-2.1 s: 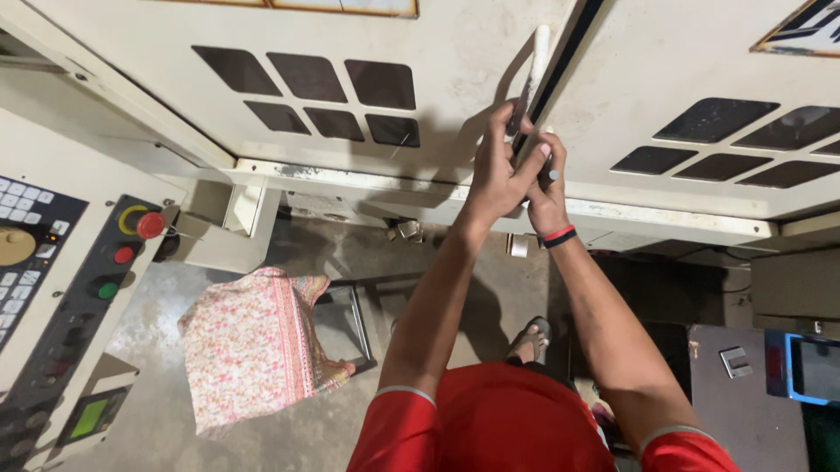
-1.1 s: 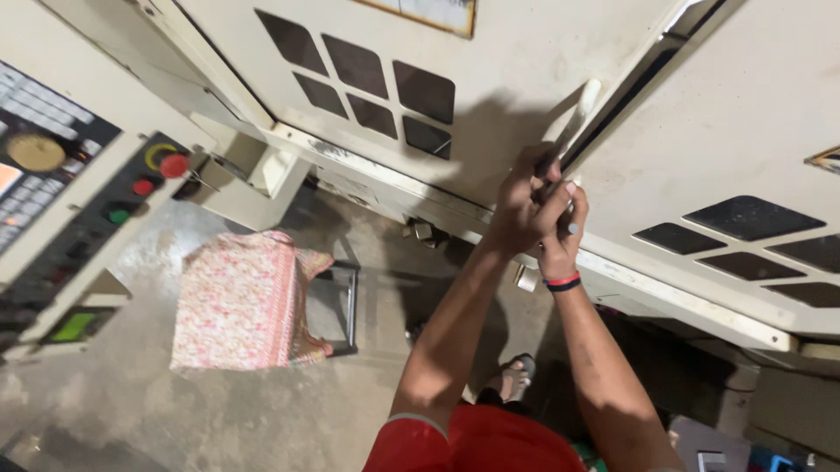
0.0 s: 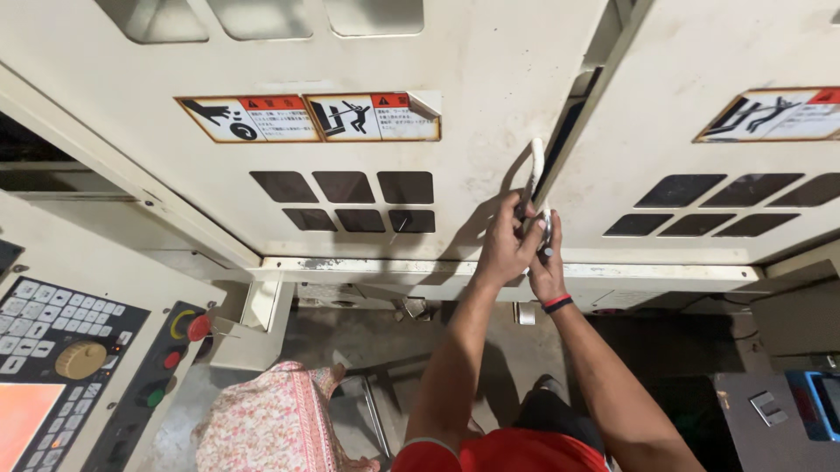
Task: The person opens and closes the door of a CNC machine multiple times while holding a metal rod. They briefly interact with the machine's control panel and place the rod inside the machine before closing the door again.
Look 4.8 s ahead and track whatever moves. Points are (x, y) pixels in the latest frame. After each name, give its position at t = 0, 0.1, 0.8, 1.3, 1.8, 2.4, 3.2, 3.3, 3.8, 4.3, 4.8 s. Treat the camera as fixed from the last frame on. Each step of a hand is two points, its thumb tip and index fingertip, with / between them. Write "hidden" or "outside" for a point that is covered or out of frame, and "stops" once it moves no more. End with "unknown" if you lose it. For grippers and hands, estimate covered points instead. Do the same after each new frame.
right hand: (526, 248)/(555, 211) (524, 248)/(555, 211) (519, 253)/(550, 211) (520, 254)/(534, 219) stops

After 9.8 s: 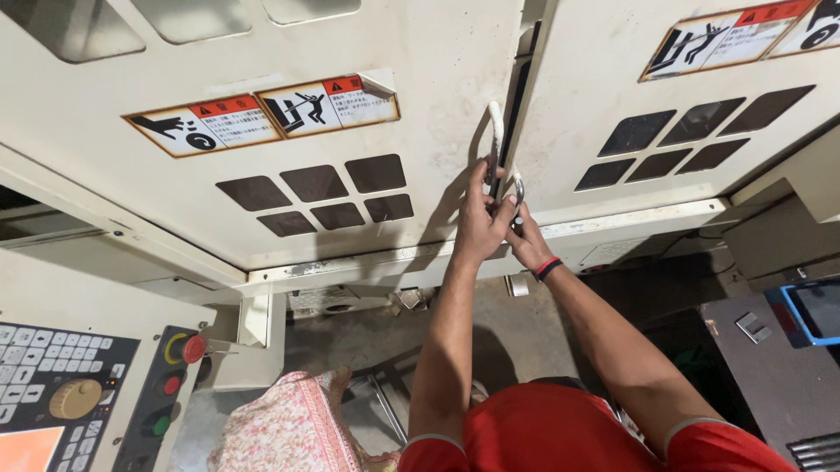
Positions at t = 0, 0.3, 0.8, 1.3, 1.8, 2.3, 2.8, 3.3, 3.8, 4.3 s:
left hand: (511, 198)/(484, 159) (511, 200)/(484, 160) (512, 200)/(484, 161) (512, 200)/(485, 160) (512, 200)/(485, 160) (512, 198)/(486, 160) (514, 197)/(487, 159) (519, 192)/(492, 158) (512, 185)/(486, 151) (501, 182)/(475, 151)

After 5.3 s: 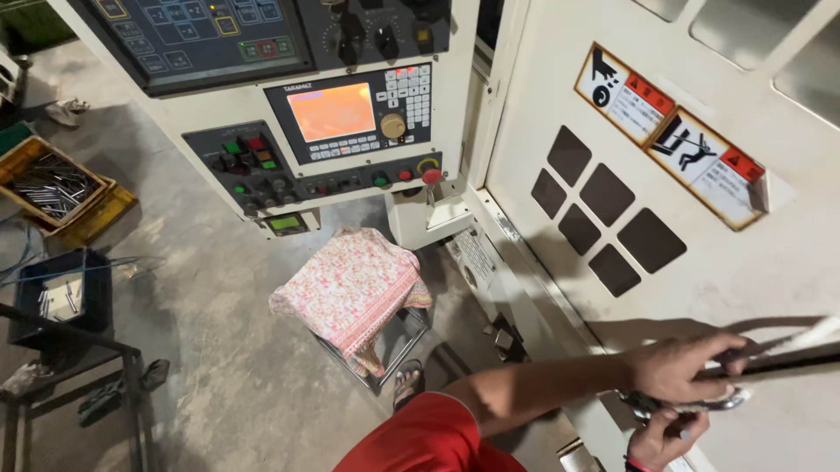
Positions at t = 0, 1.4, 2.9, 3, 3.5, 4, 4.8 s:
short metal rod: (667, 425) (671, 441) (667, 449) (669, 450) (668, 450) (653, 444) (649, 426)
left hand: (728, 390)/(741, 352) (758, 404)/(775, 391) (748, 413)/(761, 396) (749, 414)/(763, 397) (748, 416)/(765, 396) (724, 415)/(740, 394) (702, 405)/(721, 366)
right hand: (671, 409)/(694, 399) (675, 416)/(699, 415) (662, 426)/(701, 427) (662, 424)/(702, 428) (661, 421)/(702, 425) (648, 419)/(687, 423) (643, 409)/(677, 413)

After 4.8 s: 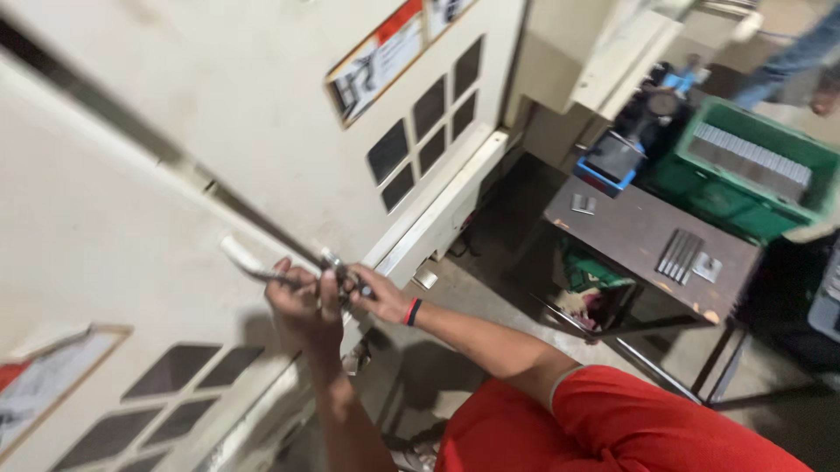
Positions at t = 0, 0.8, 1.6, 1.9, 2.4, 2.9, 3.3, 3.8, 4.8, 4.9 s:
short metal rod: (361, 288) (366, 285) (370, 278) (373, 271) (363, 270) (361, 272) (364, 267) (365, 265) (369, 273) (369, 272)
left hand: (326, 274)/(286, 262) (333, 277)/(287, 261) (332, 266)/(298, 253) (336, 261)/(301, 249) (318, 238)/(291, 235) (318, 242)/(300, 244) (319, 238)/(300, 238) (320, 243)/(299, 241) (329, 233)/(285, 220) (332, 233)/(295, 221)
right hand: (349, 296)/(342, 269) (353, 295)/(348, 267) (359, 286)/(353, 257) (361, 279)/(350, 255) (339, 269)/(336, 257) (344, 269)/(333, 253) (342, 262)/(335, 249) (343, 260)/(337, 246) (350, 273)/(337, 249) (351, 273)/(341, 250)

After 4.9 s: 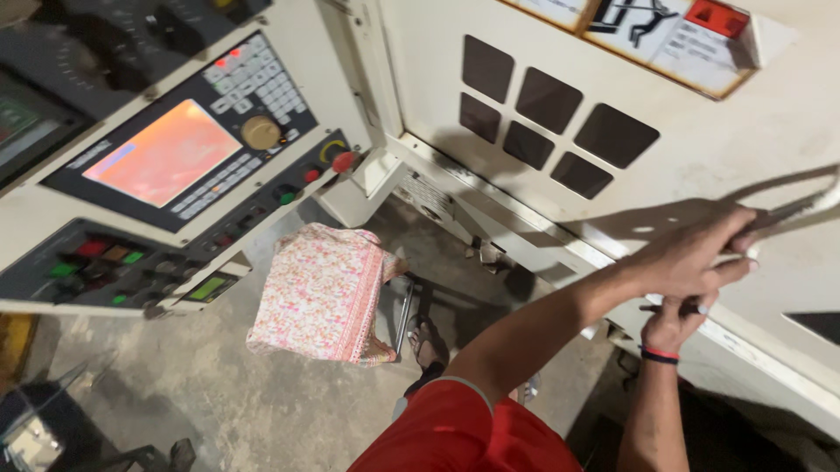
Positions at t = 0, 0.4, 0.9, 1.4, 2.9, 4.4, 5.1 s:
short metal rod: (676, 308) (674, 313) (679, 312) (712, 319) (757, 287) (756, 282) (747, 271)
left hand: (751, 269)/(759, 224) (748, 272)/(757, 226) (747, 272)/(752, 227) (751, 261)/(752, 217) (753, 269)/(758, 213) (757, 269)/(767, 213) (759, 265)/(770, 207)
right hand: (676, 289)/(696, 272) (672, 292)/(689, 279) (689, 293)/(690, 281) (726, 301)/(751, 270) (750, 261)/(738, 257) (759, 258)/(744, 253) (764, 252)/(752, 246)

